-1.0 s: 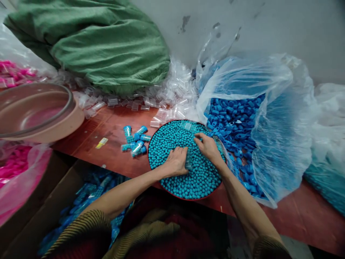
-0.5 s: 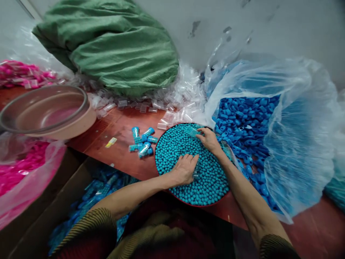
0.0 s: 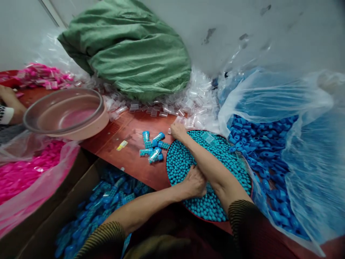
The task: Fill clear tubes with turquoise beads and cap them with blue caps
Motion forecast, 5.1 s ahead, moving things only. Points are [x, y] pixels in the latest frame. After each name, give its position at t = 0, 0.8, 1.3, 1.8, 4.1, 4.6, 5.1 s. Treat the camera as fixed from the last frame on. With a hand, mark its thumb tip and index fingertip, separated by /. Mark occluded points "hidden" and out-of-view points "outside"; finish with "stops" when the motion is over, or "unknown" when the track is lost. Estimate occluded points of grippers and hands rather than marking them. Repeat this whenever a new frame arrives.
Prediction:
left hand: [205, 188]/[210, 174] [203, 187]/[211, 171] [206, 187]/[215, 163] [205, 182]/[216, 159] [207, 171]/[201, 146] [210, 175]/[202, 146] [206, 171]/[205, 152]
right hand: [172, 129]/[172, 129] [208, 149]/[203, 146] [221, 159]/[215, 151] [228, 163]/[219, 153] [222, 145]/[210, 146] [217, 145]/[215, 145] [203, 154]/[201, 149]

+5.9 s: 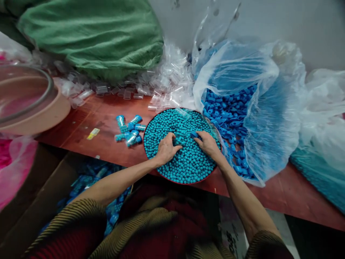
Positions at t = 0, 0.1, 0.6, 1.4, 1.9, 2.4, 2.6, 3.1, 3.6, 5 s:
clear bead tube: hidden hidden [182, 144] [179, 143] [177, 143] [180, 150] [180, 150] [182, 149] [181, 154] [103, 145]
blue cap: [194, 135] [196, 136] [191, 142] [189, 141] [190, 137] [182, 144] [182, 144] [184, 143] [181, 145] [108, 139]
left hand: [180, 146]/[176, 140] [180, 146]/[176, 141] [182, 149]/[182, 144] [181, 146]/[181, 144] [182, 142]/[181, 142] [184, 146]/[185, 139] [183, 145]/[184, 140] [184, 149]/[185, 135] [183, 147]/[184, 142] [180, 144]/[181, 141]
right hand: [196, 137]/[195, 133] [195, 140]/[195, 137] [192, 144]/[191, 143] [192, 144]/[188, 140] [191, 140]/[189, 138] [187, 147]/[184, 147] [188, 151]/[184, 147] [185, 149]/[183, 139] [172, 158]/[180, 138] [212, 125]/[210, 119]

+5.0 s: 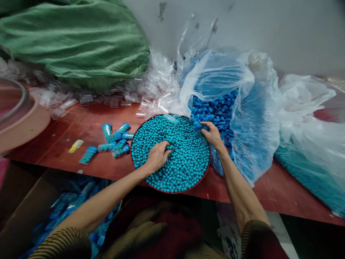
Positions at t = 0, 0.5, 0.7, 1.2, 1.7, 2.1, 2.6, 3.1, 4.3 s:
clear bead tube: hidden hidden hidden [166, 146] [165, 149] [164, 152] [166, 154] [168, 157] [169, 162]
blue cap: [198, 126] [192, 132] [184, 133] [178, 148] [175, 146] [175, 149] [168, 150] [170, 151] [169, 154]
left hand: [170, 150]/[170, 147] [170, 150]/[171, 146] [170, 150]/[172, 146] [168, 148]/[170, 146] [168, 150]/[170, 147] [168, 152]/[170, 148] [171, 153]/[172, 146] [174, 153]/[175, 146] [173, 157]/[174, 150]
right hand: [200, 129]/[198, 123] [193, 132]/[190, 129] [185, 134]/[186, 132] [179, 151]/[175, 146] [178, 149]/[175, 144] [178, 152]/[174, 147] [178, 154]/[170, 151] [180, 158]/[172, 155] [162, 168]/[170, 145]

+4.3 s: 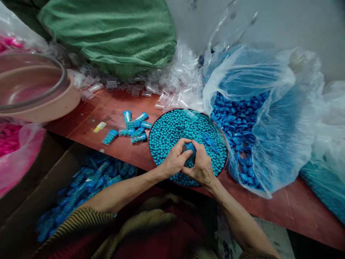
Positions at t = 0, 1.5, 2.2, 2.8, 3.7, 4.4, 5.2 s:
clear bead tube: [189, 155] [111, 124] stops
blue cap: [190, 147] [117, 119] stops
clear bead tube: hidden hidden [184, 140] [187, 145] [188, 146] [188, 157] [129, 130]
blue cap: hidden [208, 140] [201, 135] [190, 140] [190, 140] [187, 149] [129, 123]
left hand: [192, 151]/[193, 145] [187, 141]/[186, 139] [186, 142]/[186, 142] [190, 145]/[191, 135] [190, 147]/[193, 134] [190, 151]/[191, 148] [180, 135]/[180, 129]
right hand: [179, 160]/[192, 138] [209, 140]/[213, 138] [202, 141]/[199, 134] [195, 144]/[190, 142] [183, 154]/[190, 133] [177, 161]/[189, 140] [189, 138]/[189, 133]

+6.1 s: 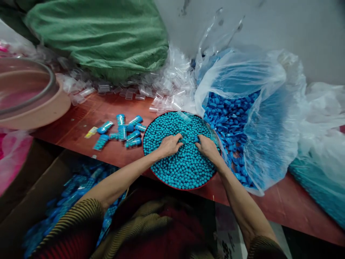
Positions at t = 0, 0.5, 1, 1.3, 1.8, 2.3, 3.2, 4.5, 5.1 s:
clear bead tube: [180, 140] [179, 141] [180, 146] [179, 149] [180, 151] [182, 156] hidden [129, 133] [129, 133]
blue cap: [197, 139] [184, 141] [183, 140] [181, 143] [182, 146] [183, 147] hidden [133, 129] [133, 129]
blue cap: hidden hidden hidden hidden hidden hidden [224, 135] [198, 136] [187, 138]
left hand: [182, 144]/[182, 140] [179, 142]/[180, 141] [183, 145]/[185, 135] [183, 146]/[185, 139] [184, 151]/[185, 142] [185, 151]/[186, 144] [148, 130]/[149, 124] [183, 138]/[183, 134] [185, 139]/[185, 138]
right hand: [196, 142]/[197, 140] [190, 144]/[185, 139] [186, 142]/[184, 144] [186, 147]/[182, 147] [188, 146]/[188, 135] [173, 160]/[183, 140] [223, 134]/[223, 132] [197, 139]/[195, 134] [191, 141]/[187, 136]

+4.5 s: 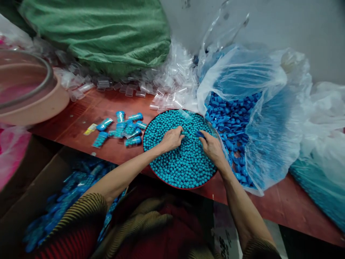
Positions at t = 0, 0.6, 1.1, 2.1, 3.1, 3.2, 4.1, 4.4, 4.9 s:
clear bead tube: [182, 134] [182, 137] [183, 143] [183, 148] [185, 154] [186, 155] hidden hidden [115, 151]
blue cap: [199, 135] [188, 137] [186, 138] [185, 143] [186, 145] [187, 145] hidden hidden [121, 145]
left hand: [183, 136]/[184, 133] [186, 138]/[186, 137] [187, 142]/[187, 131] [184, 146]/[185, 139] [187, 149]/[188, 142] [188, 149]/[188, 143] [143, 132]/[148, 125] [131, 133]/[134, 131] [172, 130]/[174, 121]
right hand: [198, 138]/[196, 132] [192, 140]/[188, 134] [190, 141]/[187, 138] [192, 143]/[196, 133] [176, 158]/[185, 138] [175, 158]/[185, 139] [185, 155]/[184, 145] [190, 139]/[188, 133] [191, 121]/[190, 115]

